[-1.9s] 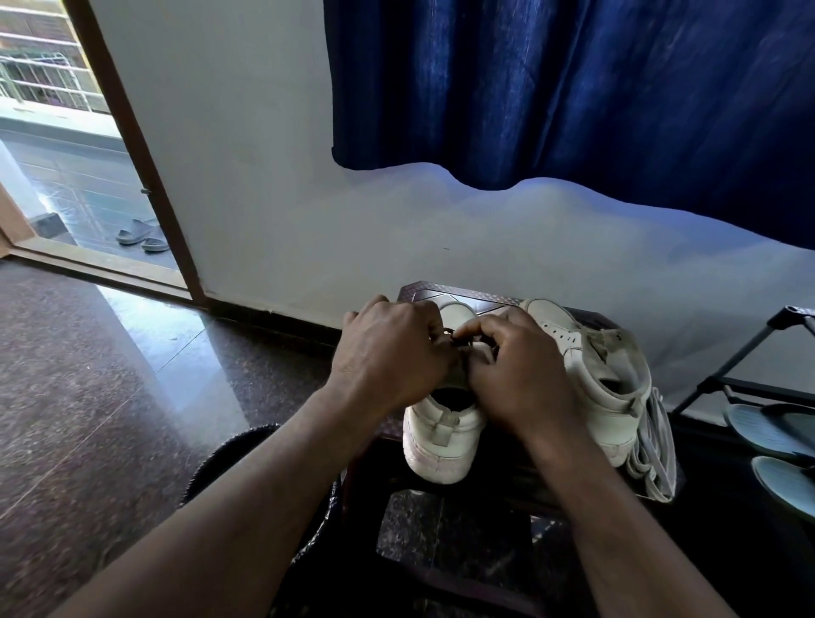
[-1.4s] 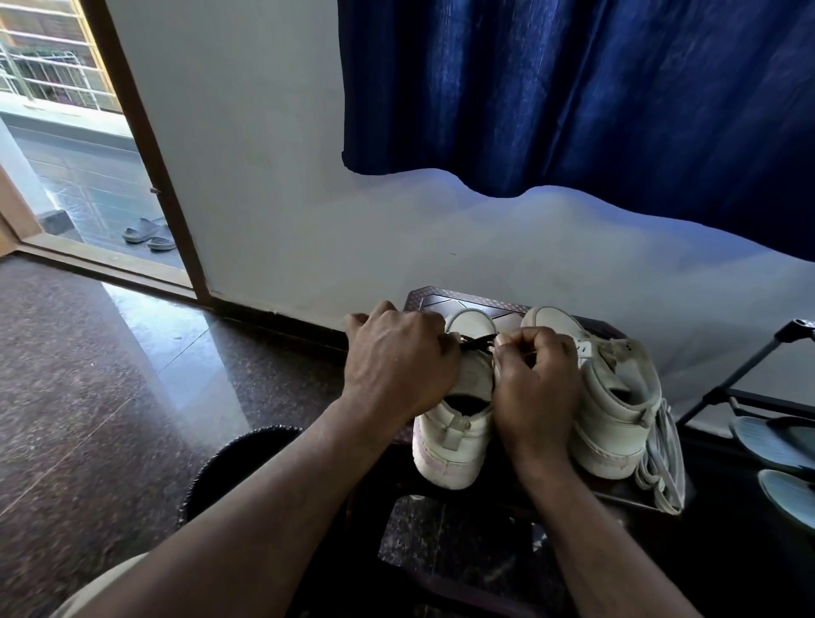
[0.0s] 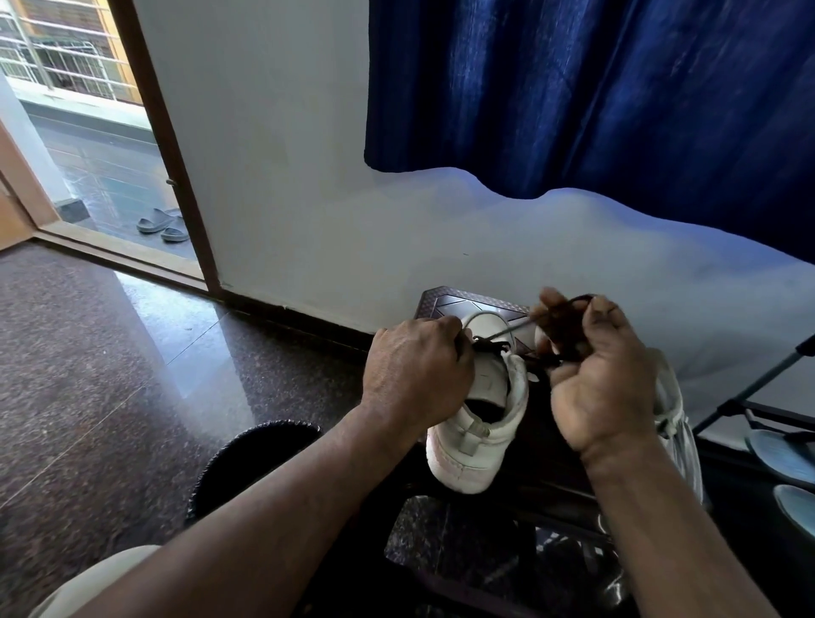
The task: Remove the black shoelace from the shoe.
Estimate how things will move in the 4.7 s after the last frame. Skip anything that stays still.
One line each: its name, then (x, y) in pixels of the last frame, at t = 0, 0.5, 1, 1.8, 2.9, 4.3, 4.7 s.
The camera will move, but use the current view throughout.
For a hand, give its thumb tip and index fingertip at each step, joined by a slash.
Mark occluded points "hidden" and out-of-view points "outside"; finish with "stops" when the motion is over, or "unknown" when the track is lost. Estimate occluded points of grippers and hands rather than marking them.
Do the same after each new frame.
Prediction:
black shoelace: (520, 326) (493, 337) (481, 345) (513, 337) (502, 345) (517, 344) (511, 358)
left hand: (463, 323)/(449, 349) (463, 324)/(449, 348) (467, 328)/(454, 350) (464, 326)/(451, 348) (472, 337)/(489, 337) (529, 297)/(519, 319) (493, 339)/(491, 306)
right hand: (583, 301)/(579, 305) (512, 323)/(503, 335) (490, 337)/(496, 356) (555, 303)/(541, 321) (525, 368)/(532, 363) (537, 360)/(545, 367) (531, 358)/(543, 364)

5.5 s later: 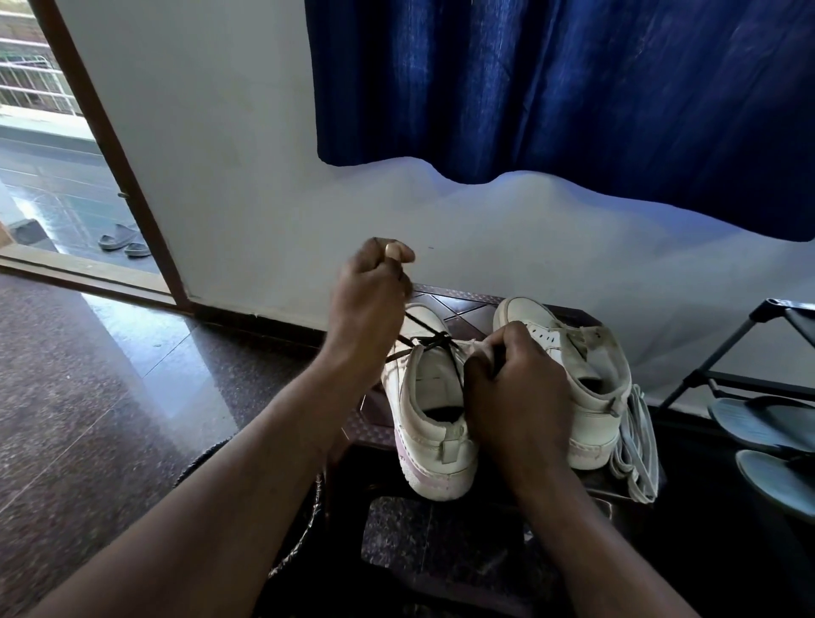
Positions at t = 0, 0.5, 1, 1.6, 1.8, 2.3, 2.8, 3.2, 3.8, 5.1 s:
black shoelace: (428, 334) (450, 334) (449, 343) (452, 347) (451, 344) (430, 341) (435, 341) (428, 339) (430, 341) (434, 342)
left hand: (389, 260)/(412, 264) (447, 292)/(441, 312) (445, 332)/(445, 336) (446, 338)/(442, 342) (438, 323)/(446, 326) (399, 313)/(418, 308) (432, 343)/(427, 338) (408, 337)/(414, 338) stops
right hand: (479, 346)/(487, 355) (479, 345)/(487, 355) (478, 345)/(489, 356) (471, 343)/(487, 353) (479, 345)/(489, 356) (482, 350)/(485, 340) (449, 349)/(443, 327) (440, 338)/(442, 339) (438, 331)/(442, 331) (447, 324)/(453, 347)

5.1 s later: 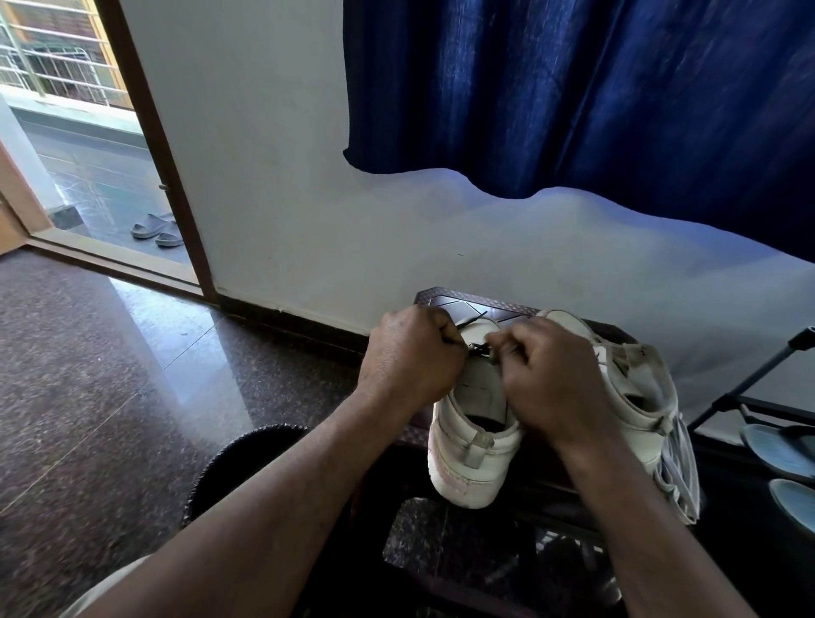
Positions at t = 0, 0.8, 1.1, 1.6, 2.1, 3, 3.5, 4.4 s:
black shoelace: (481, 349) (498, 339) (507, 356) (514, 351) (504, 341) (500, 352) stops
left hand: (450, 345)/(459, 346) (451, 343)/(461, 346) (451, 345)/(462, 348) (455, 346)/(464, 348) (452, 345)/(462, 347) (477, 351)/(503, 340) (483, 343)/(494, 353) (496, 342)/(507, 347)
right hand: (495, 333)/(499, 355) (548, 311)/(537, 332) (560, 306)/(557, 313) (563, 301)/(547, 319) (554, 310)/(536, 330) (546, 322)/(539, 326) (526, 358)/(519, 351) (529, 368)/(523, 362)

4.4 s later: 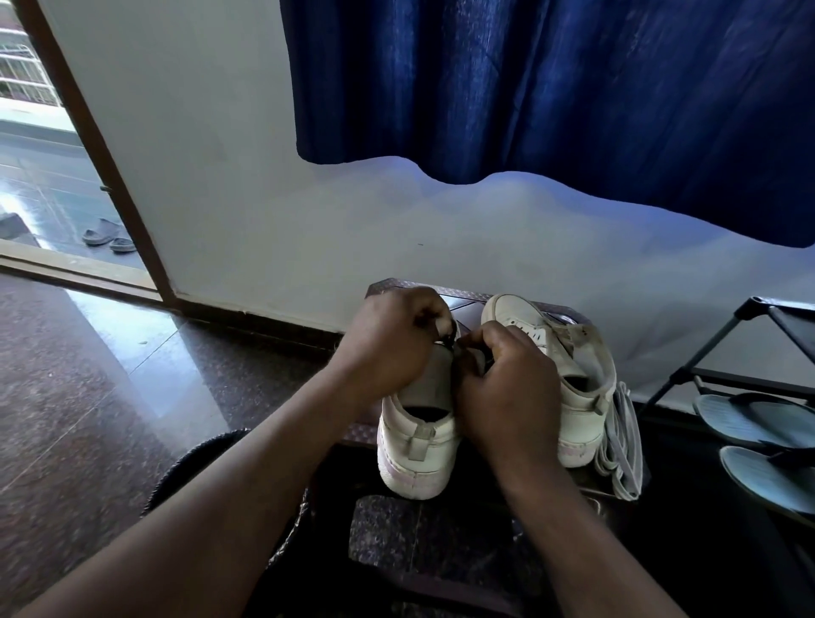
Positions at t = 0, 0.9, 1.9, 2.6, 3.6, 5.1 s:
black shoelace: (447, 340) (429, 337) (434, 336) (433, 338) (434, 347) (422, 342)
left hand: (437, 330)/(447, 335) (414, 315)/(406, 318) (409, 309)/(426, 309) (421, 317)/(431, 329) (439, 335)/(417, 332) (399, 323)/(388, 337)

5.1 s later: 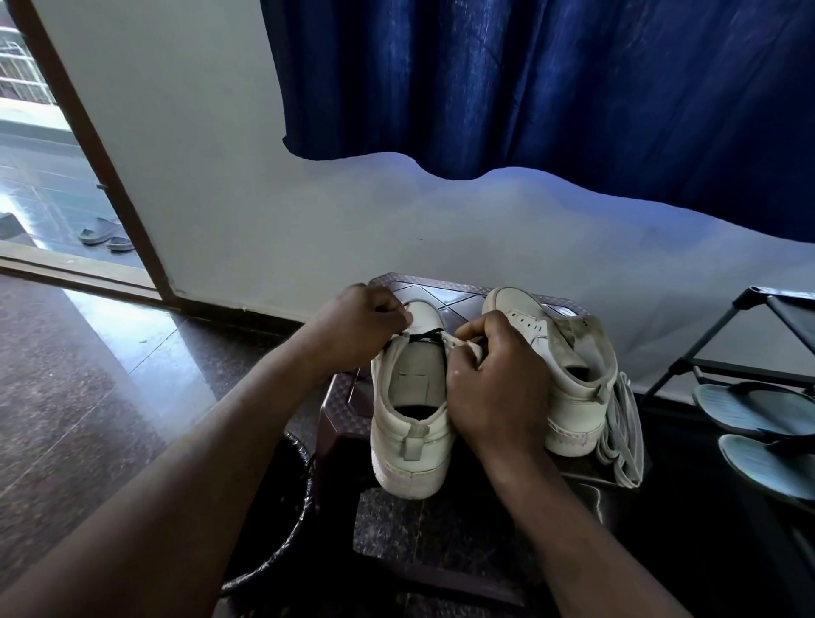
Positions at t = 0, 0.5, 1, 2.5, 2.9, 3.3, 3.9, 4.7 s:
black shoelace: (424, 335) (394, 337) (407, 337) (411, 339) (450, 316) (438, 336) (460, 311) (458, 313)
left hand: (402, 317)/(390, 331) (373, 319)/(401, 302) (402, 316)/(400, 320) (388, 329)/(388, 337) (386, 333)/(398, 339) (392, 333)/(400, 336) stops
right hand: (463, 347)/(461, 339) (423, 335)/(416, 317) (419, 344)/(408, 334) (417, 339)/(415, 340) (503, 283)/(498, 299) (457, 292)/(469, 292) (531, 250)/(514, 265) (531, 259)/(518, 277)

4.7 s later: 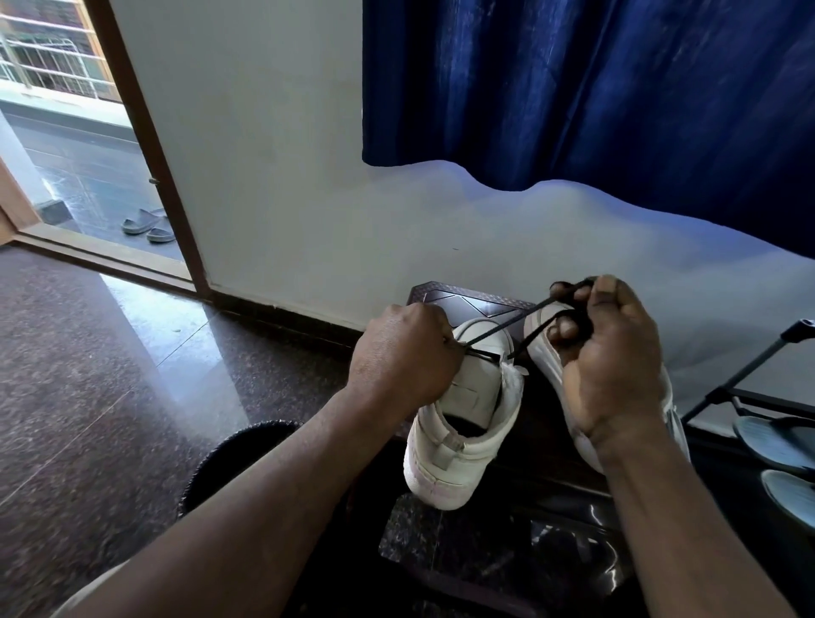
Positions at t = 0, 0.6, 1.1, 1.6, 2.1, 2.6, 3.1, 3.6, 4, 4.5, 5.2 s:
black shoelace: (514, 327) (504, 329) (499, 355) (494, 350) (491, 353) (485, 353) (478, 349) (478, 347) (488, 330) (491, 335) (472, 346)
left hand: (447, 344)/(449, 345) (444, 343)/(446, 345) (451, 340)/(458, 338) (483, 337)/(480, 348) (475, 333)/(480, 334) (483, 329)/(475, 331) (466, 325)/(451, 326) (493, 299)/(470, 282) (465, 281)/(475, 292) (472, 300)/(484, 307) (480, 296)/(469, 309)
right hand: (593, 280)/(581, 297) (546, 300)/(525, 311) (546, 292)/(533, 304) (509, 337)/(524, 363) (511, 368)/(518, 366) (505, 365)/(514, 367) stops

